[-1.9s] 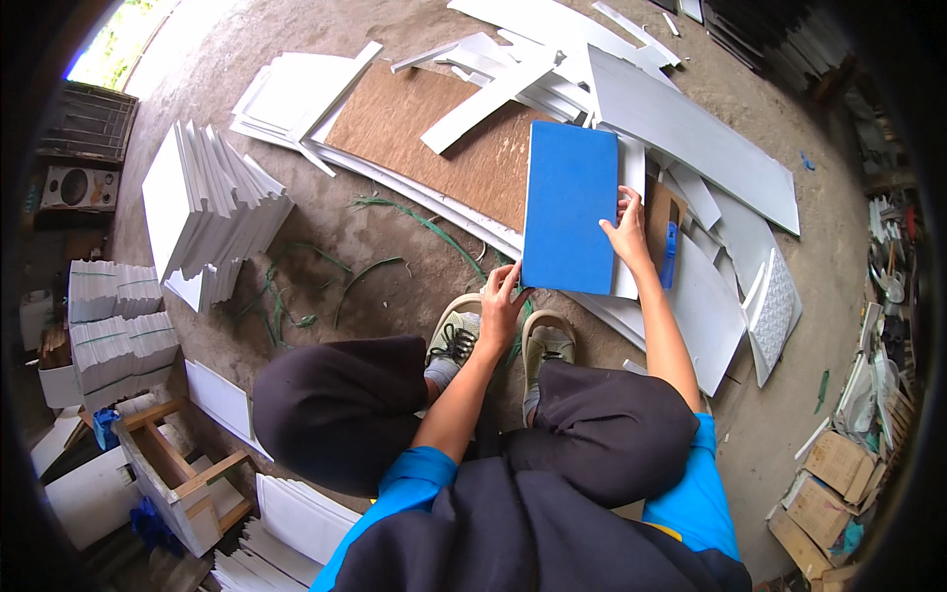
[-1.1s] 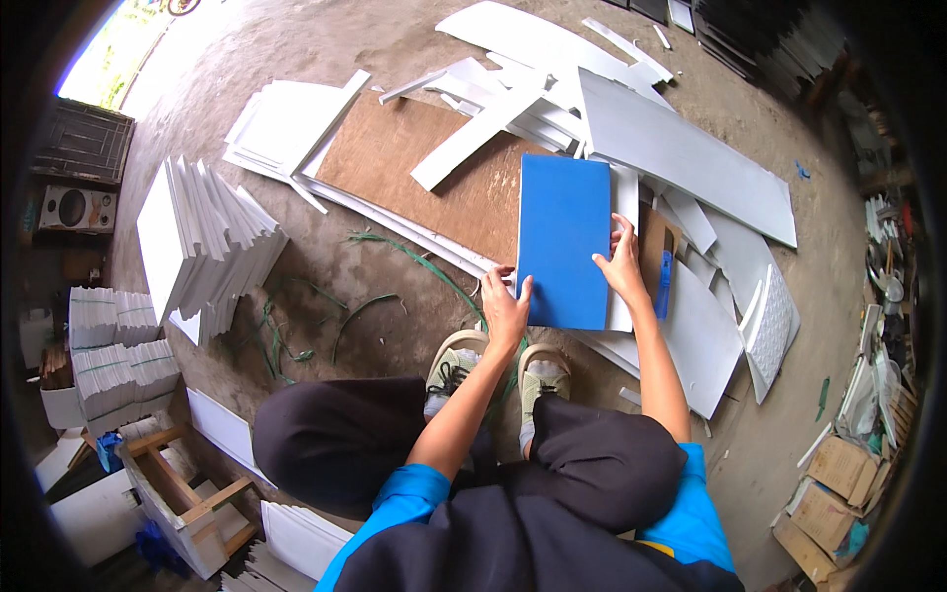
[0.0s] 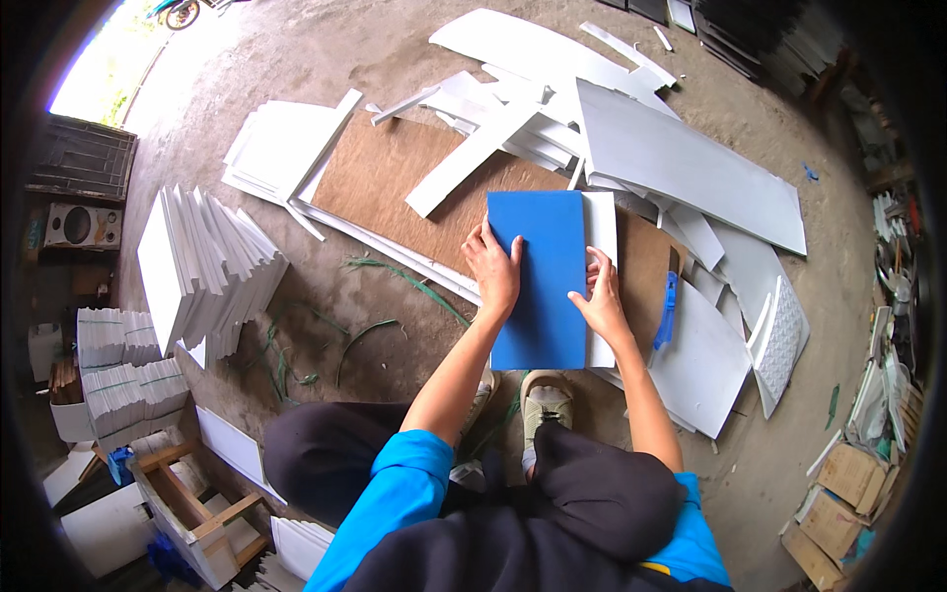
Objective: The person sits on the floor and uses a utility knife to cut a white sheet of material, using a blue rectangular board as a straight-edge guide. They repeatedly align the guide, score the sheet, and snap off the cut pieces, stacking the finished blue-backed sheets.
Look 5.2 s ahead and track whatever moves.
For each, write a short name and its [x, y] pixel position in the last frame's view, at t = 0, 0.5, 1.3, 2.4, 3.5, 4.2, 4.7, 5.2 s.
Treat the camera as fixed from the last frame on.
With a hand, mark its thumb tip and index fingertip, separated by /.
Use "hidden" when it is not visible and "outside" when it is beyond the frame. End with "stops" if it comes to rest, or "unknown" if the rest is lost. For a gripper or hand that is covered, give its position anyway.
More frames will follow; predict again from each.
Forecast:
blue rectangular board: [539, 280] [541, 274] [539, 303] [539, 303] [536, 283] stops
small white foam sheet: [601, 244] [628, 296] stops
blue utility knife: [667, 303] [667, 303] [704, 266] [666, 324] [594, 216] [590, 243] [603, 294] [585, 212]
left hand: [520, 240]/[483, 217] [559, 215]/[540, 188] [633, 257]/[619, 229] [657, 256]/[654, 270] [563, 314]/[569, 231] [562, 316]/[563, 222] stops
right hand: [573, 295]/[593, 248] [574, 298]/[593, 253] [686, 289]/[724, 266] [666, 312]/[646, 305] [593, 227]/[601, 226] [581, 234]/[586, 241] [599, 302]/[606, 299] [580, 218]/[588, 216]

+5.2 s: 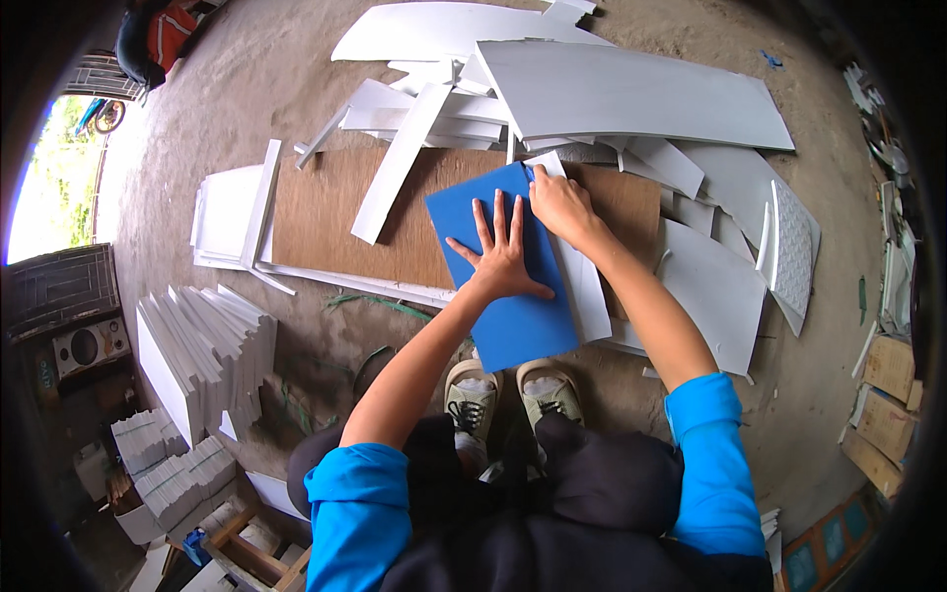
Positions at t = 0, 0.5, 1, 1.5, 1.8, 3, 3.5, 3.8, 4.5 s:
blue rectangular board: [502, 268] [504, 265] [502, 265] [503, 267] [504, 265] [506, 264] [506, 264] [507, 250] [496, 222]
small white foam sheet: [580, 278] [580, 278] [580, 278] [580, 278] [580, 278] [580, 278] [580, 278] [594, 300] [588, 252]
blue utility knife: [534, 181] [551, 233] [568, 225] [540, 187] [566, 247] [560, 215] [598, 338] [595, 328] [588, 302]
left hand: [548, 298]/[516, 200] [545, 293]/[515, 197] [548, 292]/[516, 195] [550, 298]/[516, 200] [545, 293]/[512, 196] [548, 293]/[517, 195] [550, 287]/[525, 218] [557, 329]/[549, 280] [550, 316]/[544, 251]
right hand: [532, 187]/[543, 182] [548, 232]/[554, 227] [569, 237]/[580, 238] [529, 183]/[540, 180] [543, 225]/[547, 232] [529, 190]/[538, 198] [581, 313]/[583, 313] [584, 313]/[582, 318] [576, 281]/[577, 280]

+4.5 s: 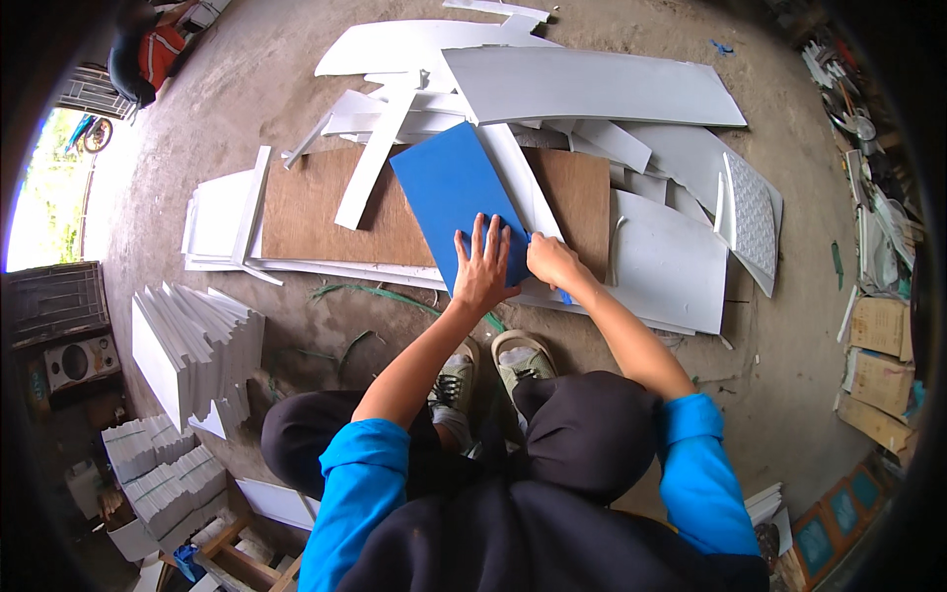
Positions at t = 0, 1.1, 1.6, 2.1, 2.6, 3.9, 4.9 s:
blue utility knife: [552, 274] [555, 293] [509, 163] [488, 143] [497, 167] [548, 288] [492, 156]
right hand: [538, 254]/[540, 256] [551, 299]/[559, 286] [509, 168]/[518, 170] [481, 140]/[492, 141] [488, 157]/[491, 163] [547, 297]/[556, 287] [479, 140]/[490, 141]

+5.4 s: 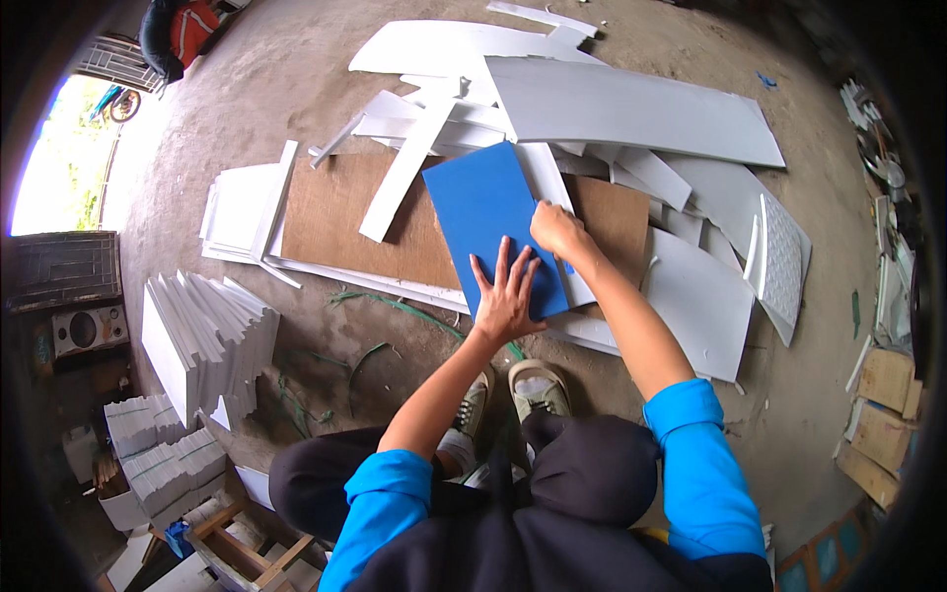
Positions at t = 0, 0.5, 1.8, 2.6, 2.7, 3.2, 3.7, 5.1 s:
blue rectangular board: [494, 234] [494, 228] [494, 239] [400, 225] stops
small white foam sheet: [549, 192] [549, 192] [559, 227] [510, 236] [511, 236] [505, 238] [514, 206] [487, 266]
blue utility knife: [559, 249] [572, 310] [576, 170] [571, 185] [574, 185] [609, 197] [693, 187] [565, 199]
left hand: [542, 327]/[534, 258] [539, 321]/[531, 255] [536, 244]/[543, 217] [457, 201]/[447, 181] [475, 193]/[455, 160] [502, 190]/[470, 146] [532, 128]/[511, 88] [525, 149]/[516, 134]
right hand: [541, 220]/[545, 221] [569, 315]/[577, 309] [555, 163]/[570, 157] [552, 169]/[563, 165] [560, 175]/[571, 166] [602, 192]/[609, 173] [687, 215]/[691, 186] [573, 234]/[588, 233]

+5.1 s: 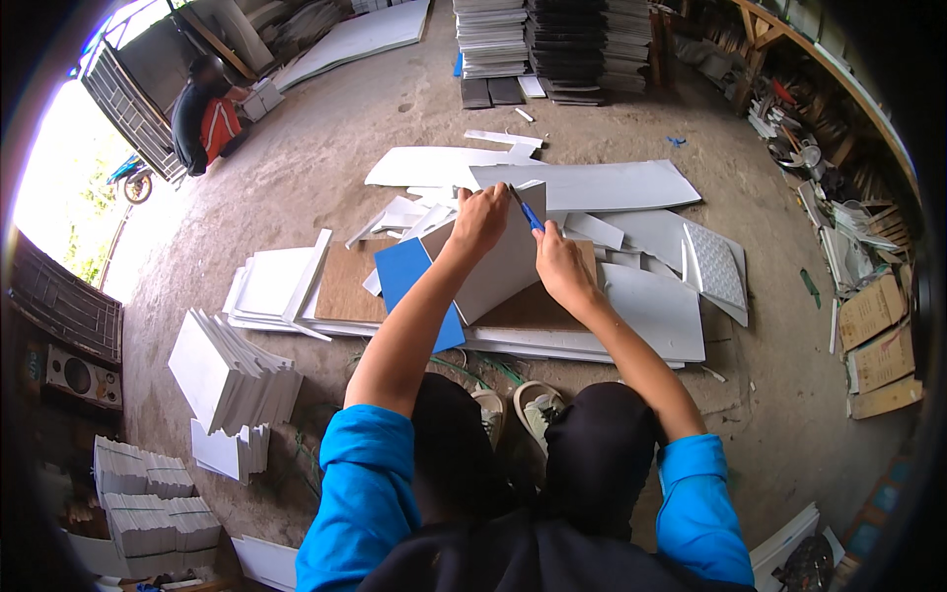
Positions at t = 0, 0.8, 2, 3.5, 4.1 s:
small white foam sheet: [493, 259] [501, 262] [500, 262] [498, 259] [499, 239]
blue utility knife: [530, 216] [536, 215] [550, 249] [549, 274] [550, 311]
left hand: [505, 202]/[499, 196] [510, 211]/[504, 203] [512, 216]/[511, 208] [525, 214]/[513, 206] [529, 210]/[511, 202]
right hand: [538, 231]/[547, 237] [540, 234]/[551, 235] [538, 226]/[544, 228] [529, 247]/[530, 249] [534, 286]/[538, 286]

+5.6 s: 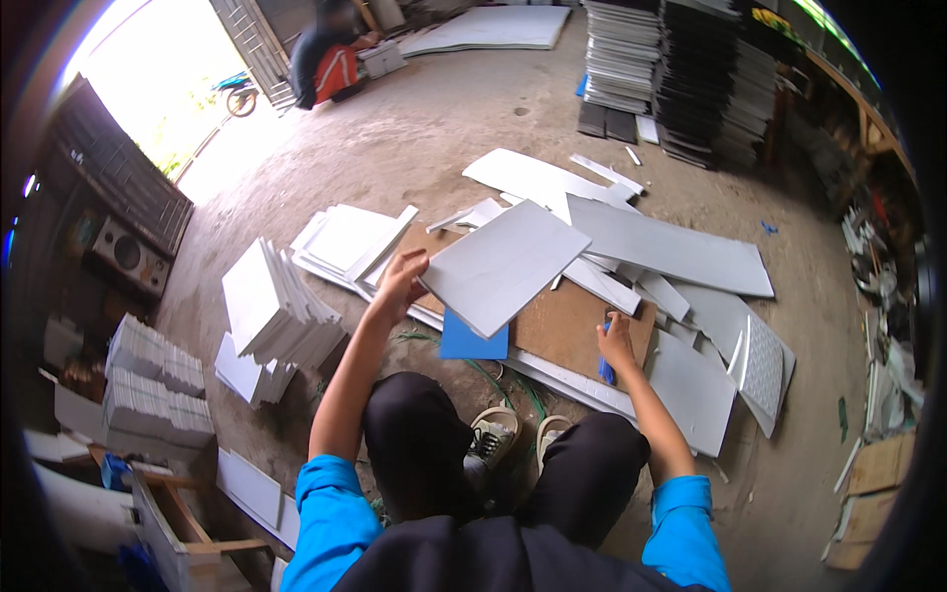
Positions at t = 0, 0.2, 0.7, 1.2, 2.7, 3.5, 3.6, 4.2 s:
small white foam sheet: [503, 266] [443, 257] [235, 304] [232, 308] hidden hidden hidden hidden
blue utility knife: [607, 348] [598, 362] hidden hidden [624, 340] [750, 408] [757, 411] [651, 382]
long white foam sheet: [670, 247] [670, 247] [670, 247] [670, 247] [653, 252] [644, 266] [644, 278] [644, 365]
left hand: [423, 259]/[422, 253] [385, 312]/[379, 292] [233, 354]/[231, 347] [257, 321]/[236, 319] [572, 244]/[551, 234] [501, 258]/[497, 232] [492, 279]/[489, 250] [517, 359]/[525, 365]
right hand: [594, 328]/[606, 313] [550, 298]/[555, 291] [296, 299]/[301, 281] [305, 300]/[302, 284] [620, 369]/[634, 342] [750, 407]/[765, 399] [755, 407]/[772, 400] [648, 400]/[666, 381]

